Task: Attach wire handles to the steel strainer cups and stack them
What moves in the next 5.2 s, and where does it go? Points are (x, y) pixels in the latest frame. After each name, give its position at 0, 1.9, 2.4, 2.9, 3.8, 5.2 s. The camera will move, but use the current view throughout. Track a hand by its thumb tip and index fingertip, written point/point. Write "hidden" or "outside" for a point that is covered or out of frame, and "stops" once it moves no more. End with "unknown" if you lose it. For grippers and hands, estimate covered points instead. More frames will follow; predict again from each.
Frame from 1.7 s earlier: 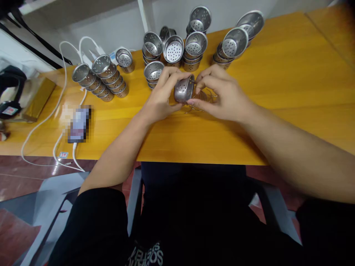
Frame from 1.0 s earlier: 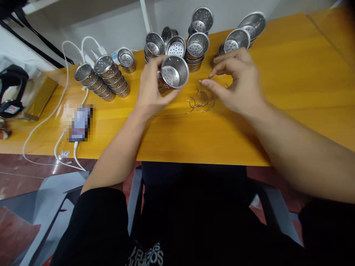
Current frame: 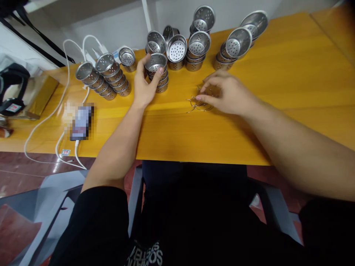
steel strainer cup: (127, 57) hidden (137, 61) (146, 91) (181, 78) (189, 84)
steel strainer cup: hidden hidden (139, 68) (149, 100) (191, 94) (191, 94)
right hand: (193, 97)/(196, 95) (195, 103)/(199, 101) (193, 102)/(197, 100) (194, 103)/(198, 101) (193, 95)/(191, 83) (190, 94)/(191, 91)

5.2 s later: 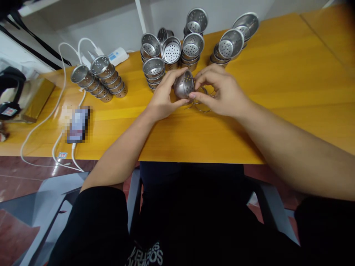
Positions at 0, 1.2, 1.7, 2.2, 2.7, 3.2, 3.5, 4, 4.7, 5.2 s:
stack of steel strainer cups: (154, 81) (154, 81) (154, 81) (154, 81) (154, 81) (142, 78) (129, 78) stops
steel strainer cup: (184, 85) (150, 58) (153, 61) (153, 62) (155, 62) (139, 63) (124, 64) stops
left hand: (185, 99)/(190, 70) (157, 65)/(139, 39) (158, 67)/(147, 41) (156, 65)/(150, 48) (171, 79)/(177, 69) (172, 80)/(159, 65) (164, 77)/(149, 66) (188, 107)/(180, 77) (186, 106)/(187, 80) (186, 109)/(187, 81)
right hand: (185, 96)/(186, 92) (193, 87)/(198, 82) (193, 87)/(197, 83) (192, 88)/(196, 84) (193, 86)/(201, 82) (193, 86)/(202, 83) (193, 86)/(202, 83) (193, 91)/(203, 87) (190, 100)/(185, 92) (187, 105)/(188, 98)

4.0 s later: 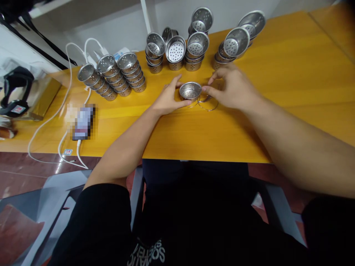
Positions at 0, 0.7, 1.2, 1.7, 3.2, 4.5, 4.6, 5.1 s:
steel strainer cup: (190, 92) (188, 89) (187, 91) (188, 95) (179, 87) stops
steel strainer cup: hidden hidden hidden hidden (152, 48) (190, 76) (189, 79) (186, 86)
left hand: (191, 106)/(184, 76) (190, 105)/(190, 79) (190, 108)/(191, 80) (185, 109)/(191, 85) (162, 65)/(157, 61) (194, 94)/(186, 80) (191, 96)/(181, 67) (186, 104)/(188, 72)
right hand: (197, 89)/(207, 86) (194, 98)/(189, 91) (191, 103)/(192, 96) (192, 105)/(195, 98) (195, 101)/(199, 97) (183, 114)/(185, 108) (183, 116)/(185, 109) (197, 94)/(183, 83)

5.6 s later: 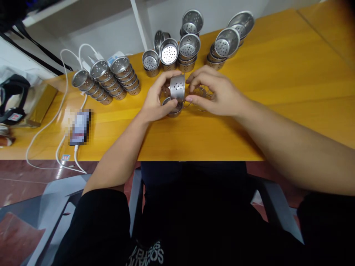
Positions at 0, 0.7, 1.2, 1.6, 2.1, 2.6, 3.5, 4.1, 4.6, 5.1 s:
steel strainer cup: (177, 87) (179, 88) (156, 74) (166, 77) (170, 81) (171, 81) (168, 86) stops
steel strainer cup: (173, 108) (173, 108) (173, 108) (173, 108) (173, 108) (173, 108) (180, 85) (178, 87) (180, 90) (178, 91)
left hand: (172, 105)/(177, 75) (180, 107)/(180, 77) (159, 82)/(149, 55) (169, 87)/(159, 66) (173, 94)/(164, 73) (173, 95)/(168, 75) (181, 103)/(181, 74) (179, 100)/(182, 76) (186, 103)/(181, 77) (182, 107)/(179, 79)
right hand: (185, 102)/(182, 92) (188, 97)/(187, 96) (192, 89)/(185, 80) (187, 105)/(189, 98) (181, 104)/(172, 82) (180, 101)/(171, 86) (184, 101)/(176, 97) (183, 107)/(182, 99) (185, 106)/(189, 101) (184, 104)/(188, 100)

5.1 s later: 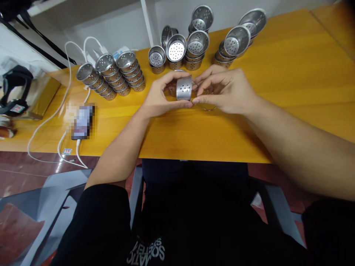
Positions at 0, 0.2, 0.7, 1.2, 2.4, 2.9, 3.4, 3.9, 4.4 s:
steel strainer cup: (179, 88) (179, 88) (179, 88) (179, 88) (168, 86) stops
steel strainer cup: (177, 82) (177, 82) (177, 82) (177, 82) (167, 80) stops
steel strainer cup: (184, 89) (180, 86) (162, 67) (176, 74) (166, 71) (166, 70) stops
steel strainer cup: hidden hidden hidden hidden hidden hidden (220, 30) (187, 74) (186, 83)
steel strainer cup: hidden hidden hidden hidden hidden hidden (210, 42) (174, 83) (173, 88)
steel strainer cup: (237, 41) (237, 41) (237, 41) (237, 41) (237, 41) (238, 40) (233, 20) (252, 23) (252, 23)
left hand: (186, 105)/(185, 77) (180, 106)/(182, 76) (170, 78)/(160, 49) (178, 82)/(170, 58) (171, 82)/(161, 52) (174, 81)/(164, 51) (178, 81)/(169, 47) (183, 94)/(183, 70) (185, 99)/(185, 77)
right hand: (190, 102)/(194, 98) (196, 102)/(189, 93) (193, 104)/(196, 97) (187, 104)/(184, 72) (213, 74)/(215, 63) (213, 76)/(213, 66) (203, 77)/(199, 54) (198, 95)/(195, 87) (188, 103)/(190, 102)

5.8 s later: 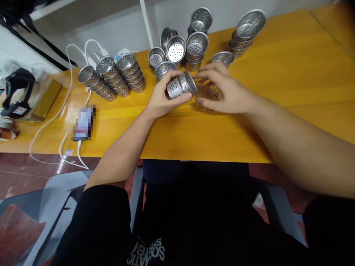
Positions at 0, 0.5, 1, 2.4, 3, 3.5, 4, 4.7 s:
steel strainer cup: (187, 84) (201, 67) (204, 60) (194, 71) (187, 64) stops
steel strainer cup: (175, 89) (145, 67) hidden (171, 76) (185, 87) (182, 94) (184, 97) (161, 60)
left hand: (187, 103)/(184, 76) (160, 72)/(144, 48) unknown
right hand: (190, 104)/(189, 84) (198, 78)/(204, 81) (200, 79)/(203, 76) (190, 93)/(189, 71) (192, 94)/(185, 76) (188, 107)/(191, 98) (190, 111)/(192, 101) (196, 94)/(195, 76)

